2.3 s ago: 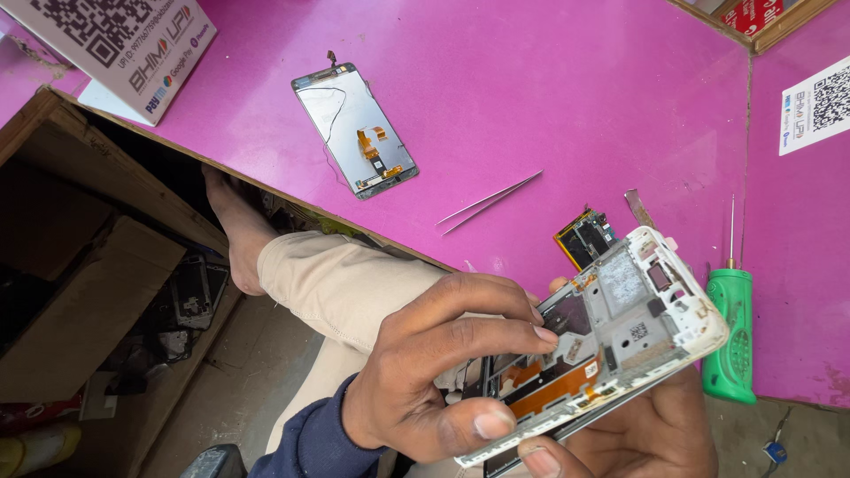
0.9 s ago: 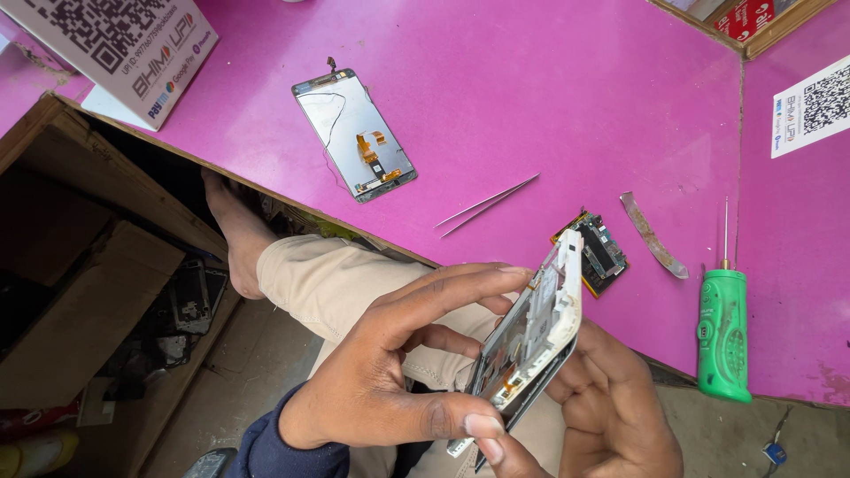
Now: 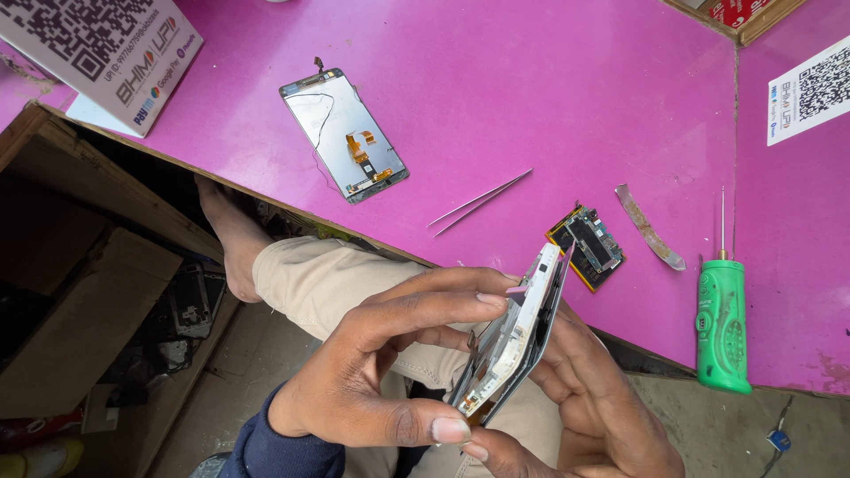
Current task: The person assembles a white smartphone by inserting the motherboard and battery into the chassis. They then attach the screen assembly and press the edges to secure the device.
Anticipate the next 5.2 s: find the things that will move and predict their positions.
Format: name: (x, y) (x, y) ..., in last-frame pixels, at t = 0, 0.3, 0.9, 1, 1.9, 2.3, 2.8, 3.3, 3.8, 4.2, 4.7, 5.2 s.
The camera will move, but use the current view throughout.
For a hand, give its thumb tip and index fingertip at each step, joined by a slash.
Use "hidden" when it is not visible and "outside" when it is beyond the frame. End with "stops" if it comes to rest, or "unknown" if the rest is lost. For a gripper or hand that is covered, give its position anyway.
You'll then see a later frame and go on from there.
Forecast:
white smartphone chassis with screen: (513, 340) (511, 342) (508, 331) (505, 333) (424, 335) (412, 348) (414, 318) (419, 313) (424, 330) (443, 317) (494, 336) (521, 378)
left hand: (449, 429)/(497, 303) (448, 438)/(492, 334) (452, 430)/(491, 320) (453, 429)/(494, 320) (356, 340)/(367, 296) (362, 315)/(375, 215) (317, 289)/(451, 245) (324, 307)/(452, 260) (342, 314)/(428, 285) (468, 446)/(403, 330) (448, 378)/(437, 332) (454, 406)/(452, 366)
right hand: (483, 439)/(543, 289) (485, 439)/(548, 305) (480, 429)/(531, 296) (460, 428)/(514, 300) (565, 416)/(584, 351) (523, 429)/(544, 438) (478, 423)/(497, 405) (494, 412)/(528, 330) (489, 421)/(491, 373) (515, 397)/(526, 384) (595, 385)/(614, 305) (596, 387)/(618, 340)

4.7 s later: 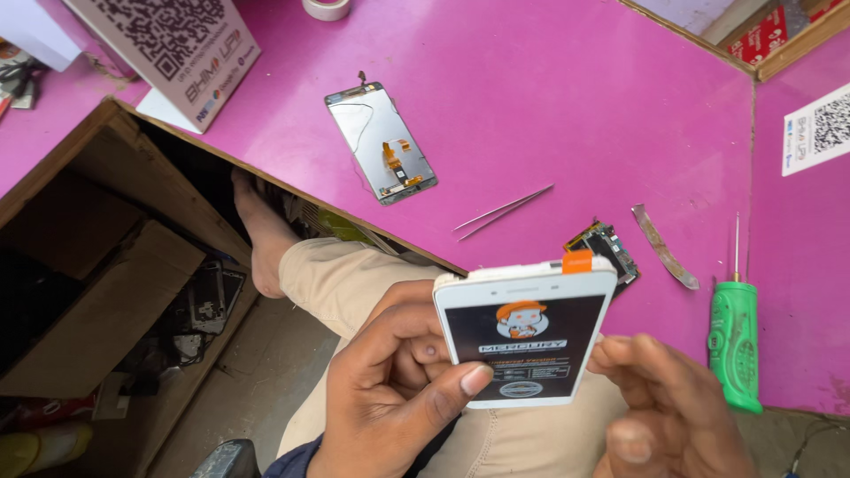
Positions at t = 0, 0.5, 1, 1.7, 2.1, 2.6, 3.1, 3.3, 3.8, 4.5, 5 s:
white smartphone chassis with screen: (522, 339) (546, 380) (541, 374) (542, 390) (534, 378) (529, 396) (332, 307) (344, 306) (438, 319) (456, 361) (522, 407)
left hand: (475, 376)/(467, 331) (478, 405)/(478, 366) (498, 390)/(465, 300) (483, 408)/(475, 350) (491, 411)/(477, 343) (472, 415)/(462, 366) (221, 299)/(254, 279) (223, 297)/(259, 277) (332, 297)/(311, 222) (407, 366)/(401, 321) (457, 397)/(478, 360)
right hand: (617, 393)/(635, 319) (619, 393)/(643, 349) (618, 401)/(617, 369) (604, 395)/(585, 373) (600, 389)/(613, 354) (592, 427)/(603, 375) (491, 432)/(535, 341) (493, 433)/(527, 355) (568, 384)/(580, 354) (579, 356)/(584, 318) (536, 446)/(582, 359)

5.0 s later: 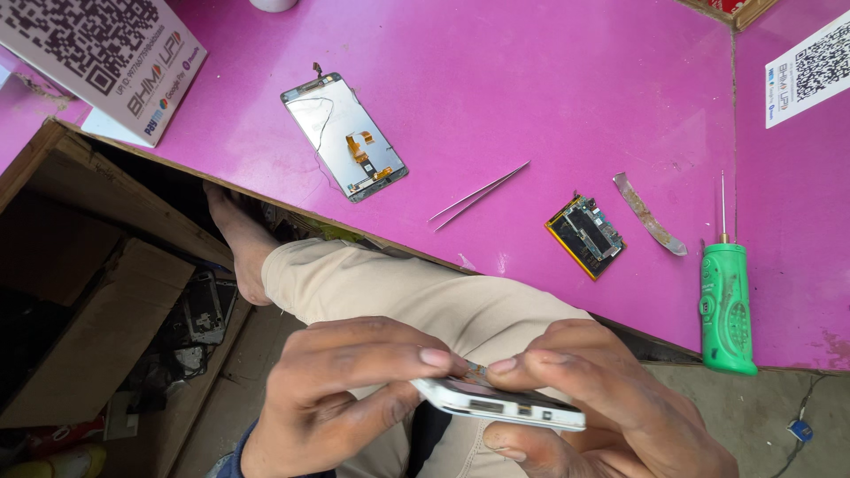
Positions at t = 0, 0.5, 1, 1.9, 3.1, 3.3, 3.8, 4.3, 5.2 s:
white smartphone chassis with screen: (489, 398) (463, 385) (446, 390) (455, 419) (547, 307) (543, 296) (543, 303) (532, 304) (494, 294)
left hand: (428, 393)/(441, 355) (403, 387)/(408, 337) (445, 397)/(439, 337) (433, 437)/(436, 395) (442, 346)/(431, 281) (428, 322)/(394, 270) (416, 324)/(393, 282) (397, 328)/(388, 282) (390, 256)/(400, 231)
right hand: (504, 438)/(543, 344) (528, 427)/(544, 367) (516, 384)/(532, 336) (507, 445)/(514, 388) (657, 298)/(631, 268) (654, 310)/(633, 283) (651, 326)/(633, 297) (637, 333)/(620, 296) (595, 362)/(587, 316)

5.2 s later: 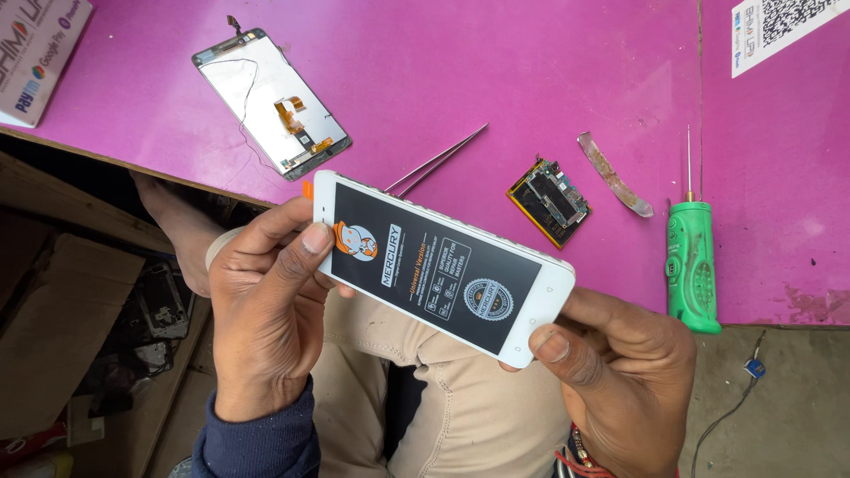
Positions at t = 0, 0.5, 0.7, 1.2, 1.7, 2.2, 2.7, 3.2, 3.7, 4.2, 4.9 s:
white smartphone chassis with screen: (438, 266) (426, 258) (421, 261) (358, 290) (376, 260) (448, 306) (403, 273) (419, 273) (432, 290) (426, 278) (437, 284)
left hand: (318, 230)/(330, 200) (303, 230)/(307, 201) (301, 232)/(308, 200) (319, 236)/(319, 185) (280, 249)/(425, 212) (367, 294)/(459, 254) (324, 256)/(429, 224) (405, 314)/(420, 204) (411, 335)/(446, 228) (414, 318)/(442, 222) (421, 336)/(438, 229)
right hand: (547, 332)/(540, 282) (540, 317)/(531, 283) (530, 328)/(532, 290) (428, 360)/(423, 358) (492, 351)/(524, 297) (483, 304)/(500, 266) (427, 403)/(432, 402) (578, 269)/(604, 232) (471, 217)/(491, 160) (492, 206)/(499, 133) (483, 261)/(481, 237)

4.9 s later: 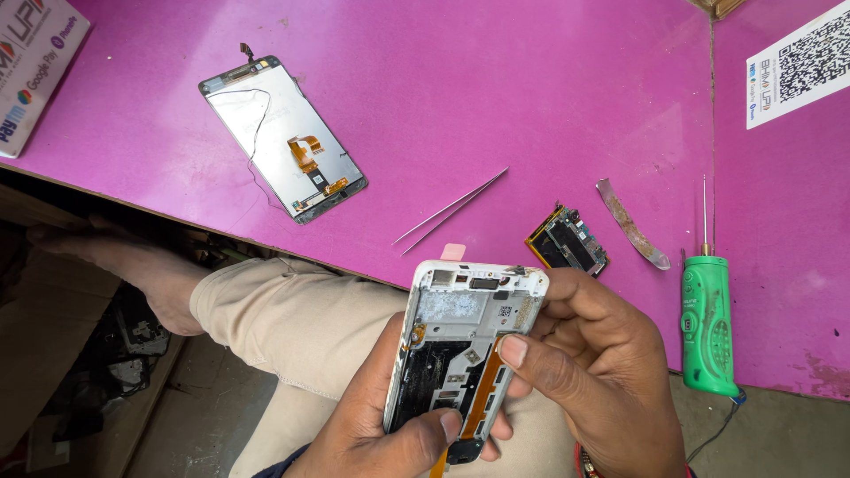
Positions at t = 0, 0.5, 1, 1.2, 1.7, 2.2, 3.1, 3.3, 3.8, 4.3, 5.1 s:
white smartphone chassis with screen: (461, 358) (457, 351) (440, 350) (439, 350) (441, 349) (447, 352) (453, 358) (452, 360) (456, 360) (455, 358) (450, 358)
green and black motherboard: (575, 243) (575, 243) (575, 243) (575, 243) (582, 251) (639, 264) (490, 304) (488, 305) (485, 309) (486, 299) (479, 311)
left hand: (444, 423)/(460, 291) (447, 413)/(447, 273) (440, 399)/(445, 279) (440, 397)/(440, 277) (440, 391)/(444, 279) (441, 400)/(452, 276) (438, 410)/(441, 269) (441, 410)/(446, 277) (441, 409)/(458, 290) (441, 410)/(454, 289) (438, 413)/(449, 282)
right hand: (513, 337)/(509, 305) (521, 341)/(514, 272) (602, 284)/(635, 254) (585, 286)/(626, 255) (577, 277)/(617, 251) (641, 297)/(683, 284) (553, 329)/(570, 285) (554, 331)/(568, 289) (556, 327)/(565, 288) (562, 344)/(574, 304) (555, 358)/(568, 311)

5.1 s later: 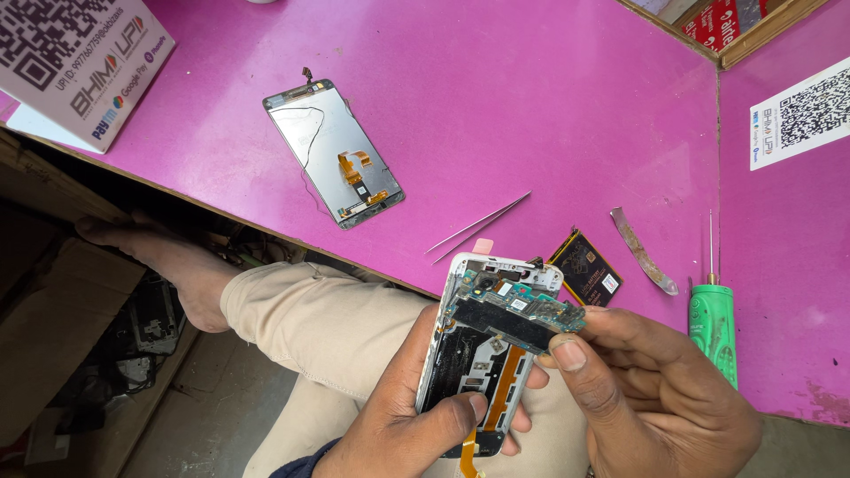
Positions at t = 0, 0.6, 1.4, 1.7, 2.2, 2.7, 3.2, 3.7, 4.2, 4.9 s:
white smartphone chassis with screen: (483, 355) (481, 351) (484, 351) (484, 352) (488, 356) (492, 367) (449, 407) (435, 425) (436, 429) (437, 433)
green and black motherboard: (515, 311) (512, 297) (511, 293) (508, 295) (510, 298) (514, 314) (464, 362) (449, 377) (452, 388) (454, 383)
left hand: (472, 403)/(484, 286) (475, 398)/(483, 283) (473, 402)/(485, 288) (470, 405)/(487, 289) (476, 402)/(499, 314) (483, 424)/(486, 289) (400, 384)/(443, 334) (395, 398)/(432, 339) (400, 396)/(439, 343) (402, 392)/(445, 354)
right hand: (581, 358)/(593, 317) (573, 327)/(590, 293) (574, 314)/(590, 282) (534, 342)/(572, 277) (538, 356)/(575, 280) (540, 368)/(583, 291) (483, 394)/(528, 339) (470, 395)/(520, 359) (473, 406)/(517, 368) (469, 410)/(510, 361)

